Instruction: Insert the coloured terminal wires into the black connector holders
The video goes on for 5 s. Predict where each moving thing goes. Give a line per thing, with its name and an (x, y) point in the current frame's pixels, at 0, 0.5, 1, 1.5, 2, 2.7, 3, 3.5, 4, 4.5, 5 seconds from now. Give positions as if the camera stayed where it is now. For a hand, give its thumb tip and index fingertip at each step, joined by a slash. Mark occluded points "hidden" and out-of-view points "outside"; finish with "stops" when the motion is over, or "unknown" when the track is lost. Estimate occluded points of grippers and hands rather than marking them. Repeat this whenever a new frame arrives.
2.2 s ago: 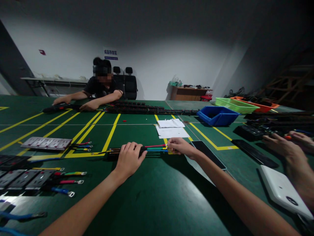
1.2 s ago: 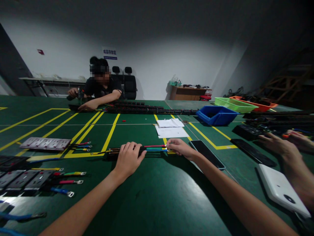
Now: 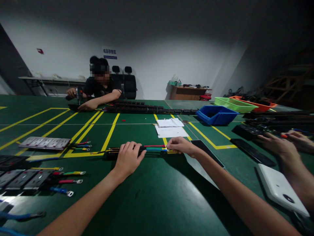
right hand: (166, 146)/(169, 148) (166, 146)/(168, 148) (165, 146)/(169, 150) (165, 141)/(169, 147) (165, 142)/(166, 144) (166, 139)/(164, 140) (166, 140)/(163, 141) (168, 149)/(165, 145) (168, 144)/(164, 143) (166, 139)/(163, 143) (166, 139)/(163, 141)

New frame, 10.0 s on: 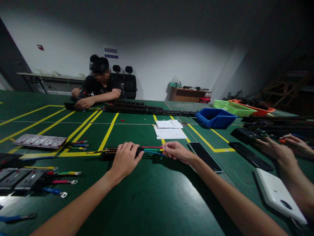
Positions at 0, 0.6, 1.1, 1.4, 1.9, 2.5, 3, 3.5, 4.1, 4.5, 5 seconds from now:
right hand: (163, 149)/(161, 149) (164, 148)/(162, 150) (164, 148)/(162, 149) (165, 147)/(163, 149) (165, 146)/(163, 149) (164, 146)/(163, 149) (165, 149)/(160, 147) (165, 149)/(161, 149) (164, 146)/(161, 146) (165, 144)/(165, 145) (165, 155)/(164, 156)

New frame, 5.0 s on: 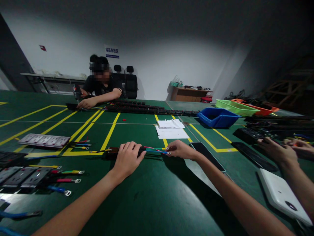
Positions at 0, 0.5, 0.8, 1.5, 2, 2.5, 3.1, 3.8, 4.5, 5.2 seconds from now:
right hand: (167, 155)/(167, 155) (165, 146)/(167, 150) (163, 141)/(163, 144) (164, 145)/(167, 148) (165, 150)/(166, 150) (165, 144)/(165, 140) (171, 157)/(167, 147) (167, 148)/(165, 147) (162, 146)/(164, 148) (162, 148)/(163, 146)

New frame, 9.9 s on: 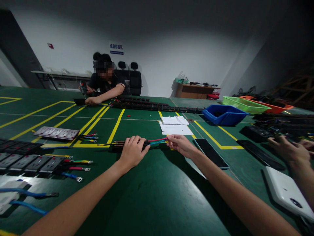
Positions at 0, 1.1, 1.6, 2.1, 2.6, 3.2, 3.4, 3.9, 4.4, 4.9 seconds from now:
right hand: (166, 138)/(168, 139) (168, 137)/(173, 142) (169, 140)/(172, 141) (169, 143)/(171, 145) (166, 143)/(166, 140) (166, 138)/(174, 145) (167, 136)/(173, 143) (166, 138)/(176, 148) (166, 140)/(174, 145) (168, 145)/(178, 150)

